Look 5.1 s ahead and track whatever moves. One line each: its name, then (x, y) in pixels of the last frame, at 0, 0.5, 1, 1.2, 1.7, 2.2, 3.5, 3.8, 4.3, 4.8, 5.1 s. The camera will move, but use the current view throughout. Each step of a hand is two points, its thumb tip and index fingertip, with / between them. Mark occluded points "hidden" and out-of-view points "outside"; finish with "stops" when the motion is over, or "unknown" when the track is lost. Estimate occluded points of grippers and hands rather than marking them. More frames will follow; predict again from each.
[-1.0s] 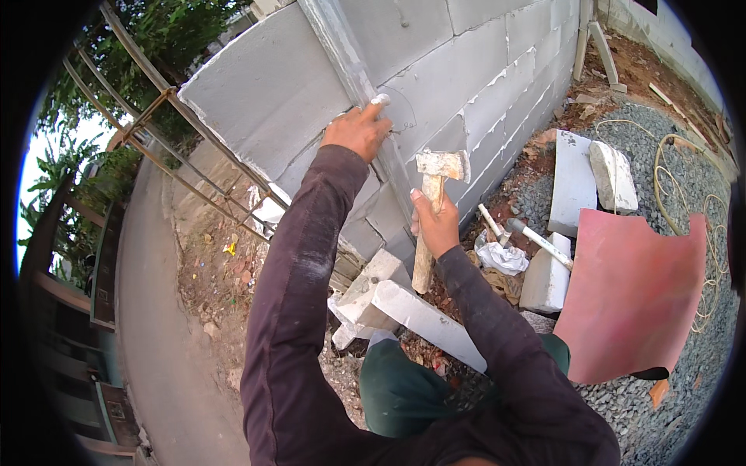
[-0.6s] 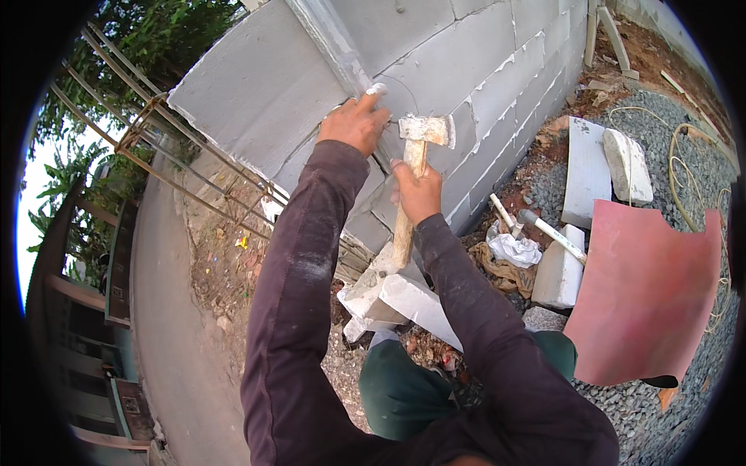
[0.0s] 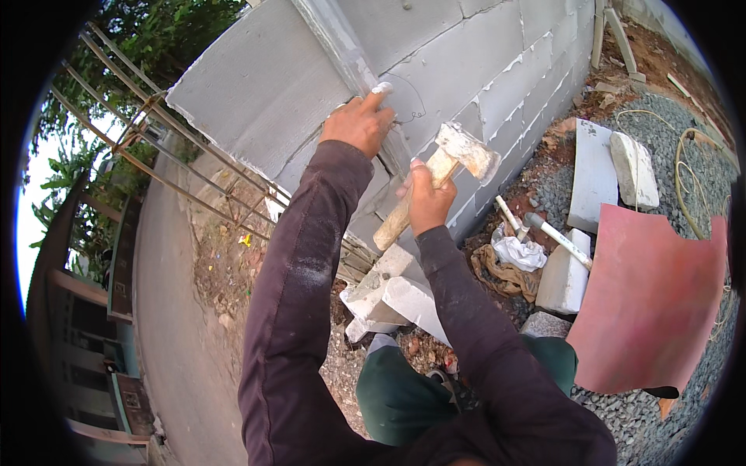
hammer with wooden handle: (441, 169) (451, 186) (463, 186) (406, 175) (442, 180) (413, 178) (431, 188) (408, 170) (496, 242) (677, 415) (672, 423)
left hand: (383, 122)/(384, 118) (382, 104)/(362, 79) outside/(248, 12) outside/(245, 8) outside/(251, 4) unknown
right hand: (403, 159)/(401, 167) (424, 198)/(427, 198) (416, 187)/(417, 189) (383, 193)/(386, 192) (399, 183)/(400, 187) (390, 189)/(391, 193) (407, 198)/(410, 201) (393, 190)/(397, 189) (481, 266)/(485, 268) unknown

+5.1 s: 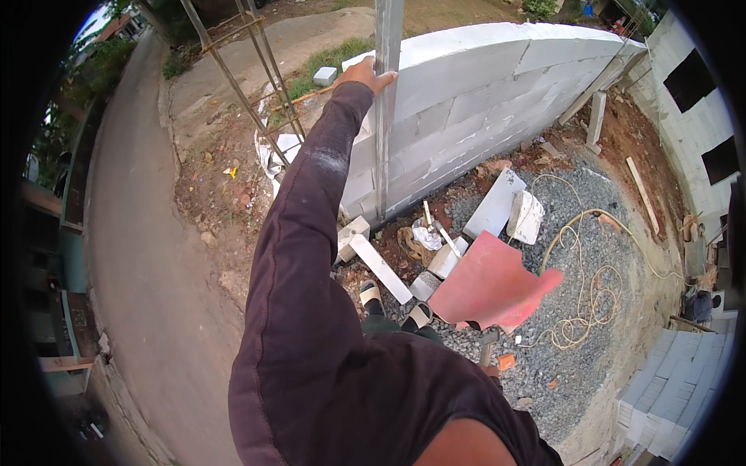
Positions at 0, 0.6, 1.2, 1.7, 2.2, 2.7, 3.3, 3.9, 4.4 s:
hammer with wooden handle: (486, 349) (471, 321) (471, 258) (436, 235) (450, 204) (437, 154) (434, 180) (408, 161) (404, 159)
left hand: (396, 76)/(369, 63) (389, 79)/(366, 65) (384, 147)/(386, 144) (401, 212)/(406, 207) (400, 212)/(399, 204) (407, 151)/(410, 156) (392, 116)/(397, 119) (387, 114)/(390, 118) (386, 116)/(389, 119)
right hand: (475, 364)/(477, 369) (459, 339)/(462, 339) (451, 269)/(455, 270) (417, 255)/(419, 252) (430, 218)/(435, 216) (417, 169)/(424, 169) (415, 191)/(422, 193) (390, 164)/(394, 163) (395, 169)/(399, 167)

